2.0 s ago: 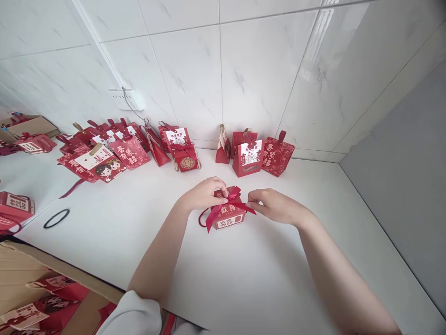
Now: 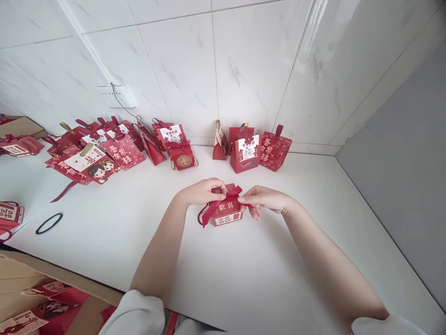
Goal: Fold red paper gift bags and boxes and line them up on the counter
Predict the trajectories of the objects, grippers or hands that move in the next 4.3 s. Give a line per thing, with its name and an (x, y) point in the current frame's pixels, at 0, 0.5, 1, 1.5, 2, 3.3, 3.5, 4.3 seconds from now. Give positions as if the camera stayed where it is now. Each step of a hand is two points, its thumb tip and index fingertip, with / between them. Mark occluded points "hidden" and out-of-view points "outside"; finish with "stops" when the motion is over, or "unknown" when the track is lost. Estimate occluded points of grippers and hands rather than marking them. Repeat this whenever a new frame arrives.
small red gift box with ribbon bow: (226, 206) (226, 206) (225, 206) (225, 206) (227, 204) (229, 190) (228, 191) (227, 195)
left hand: (225, 197)/(226, 197) (226, 200)/(226, 199) (227, 200)/(225, 198) (210, 194)/(202, 197) (215, 193)/(208, 198) (220, 182)/(226, 183) (221, 184)/(227, 184) (227, 201)/(225, 172)
right hand: (239, 199)/(243, 213) (239, 205)/(239, 209) (254, 216)/(251, 218) (240, 181)/(241, 195) (243, 186)/(245, 194) (217, 218)/(205, 209) (225, 216)/(213, 214) (250, 203)/(245, 208)

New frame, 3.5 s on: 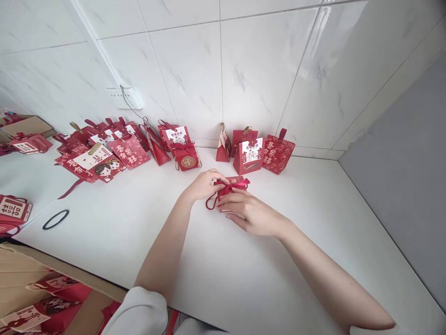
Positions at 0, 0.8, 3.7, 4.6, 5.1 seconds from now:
left hand: (225, 185)/(230, 184) (231, 201)/(229, 173) outside unknown
right hand: (229, 216)/(217, 213) (255, 203)/(250, 208) (260, 232)/(260, 228) (256, 231)/(255, 228) (257, 179)/(252, 172)

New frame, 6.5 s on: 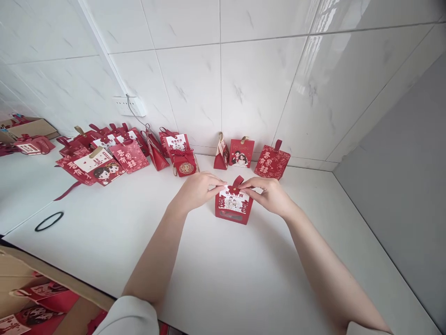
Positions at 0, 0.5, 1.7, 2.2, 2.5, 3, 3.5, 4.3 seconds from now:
left hand: (224, 187)/(230, 185) (226, 188)/(233, 190) (240, 197)/(242, 194) (243, 195)/(242, 191) (240, 191)/(240, 187) (239, 186)/(239, 188) (237, 184)/(238, 189) (237, 185)/(236, 192)

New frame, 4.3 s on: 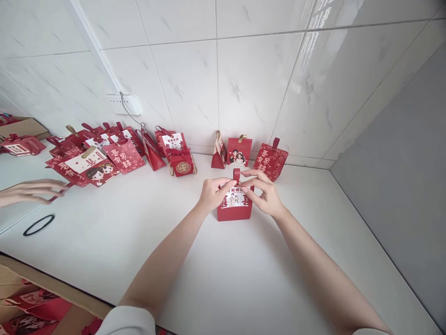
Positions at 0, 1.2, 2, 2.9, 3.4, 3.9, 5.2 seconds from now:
red triangular gift bag with white cutout panel: (235, 201) (238, 202) (237, 202) (238, 202) (238, 204) (239, 206) (230, 210)
left hand: (235, 183)/(234, 190) (241, 191)/(239, 190) (235, 183)/(237, 192) (239, 188)/(237, 189) (235, 191)/(236, 192) (237, 195)/(239, 185) (227, 177)/(223, 188)
right hand: (244, 189)/(240, 187) (242, 184)/(243, 186) (244, 190)/(238, 190) (245, 186)/(243, 187) (243, 192)/(245, 190) (250, 186)/(247, 188) (246, 189)/(231, 181)

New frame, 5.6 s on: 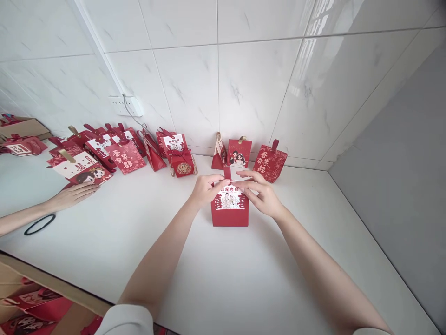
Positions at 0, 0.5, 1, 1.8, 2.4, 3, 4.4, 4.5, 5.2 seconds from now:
red triangular gift bag with white cutout panel: (230, 204) (234, 204) (236, 204) (220, 203) (220, 194) (224, 193) stops
left hand: (230, 182)/(227, 190) (234, 192)/(234, 189) (240, 192)/(240, 189) (216, 177)/(217, 171) (214, 211)/(212, 199) (213, 202)/(218, 195) (219, 210)/(218, 213) (218, 210)/(218, 213) (215, 206)/(214, 206)
right hand: (244, 189)/(235, 184) (240, 190)/(240, 191) (240, 190)/(242, 186) (257, 173)/(257, 169) (231, 207)/(226, 197) (240, 199)/(239, 202) (230, 209)/(231, 212) (230, 209)/(231, 212) (250, 210)/(248, 211)

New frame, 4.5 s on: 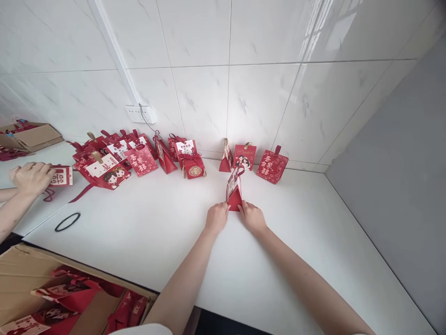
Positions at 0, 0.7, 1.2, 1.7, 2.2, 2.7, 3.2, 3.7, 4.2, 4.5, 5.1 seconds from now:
red triangular gift bag with white cutout panel: (234, 191) (236, 193) (238, 192) (239, 193) (245, 197) (239, 191) (239, 190) (238, 189) (239, 193) (245, 196) (242, 199)
left hand: (230, 206)/(229, 209) (229, 202)/(227, 202) (227, 201)/(225, 199) (228, 207)/(225, 205) (237, 217)/(234, 217) (235, 206)/(231, 209) (235, 208)/(233, 209) (233, 208)/(231, 209) (234, 211)/(230, 214) (241, 204)/(239, 195) (241, 203)/(239, 204)
right hand: (240, 205)/(240, 208) (259, 205)/(256, 206) (253, 202)/(250, 202) (253, 205)/(253, 204) (262, 199)/(259, 197) (248, 206)/(249, 209) (249, 207)/(249, 209) (251, 206)/(249, 207) (249, 208)/(251, 214) (249, 204)/(252, 191) (248, 201)/(251, 204)

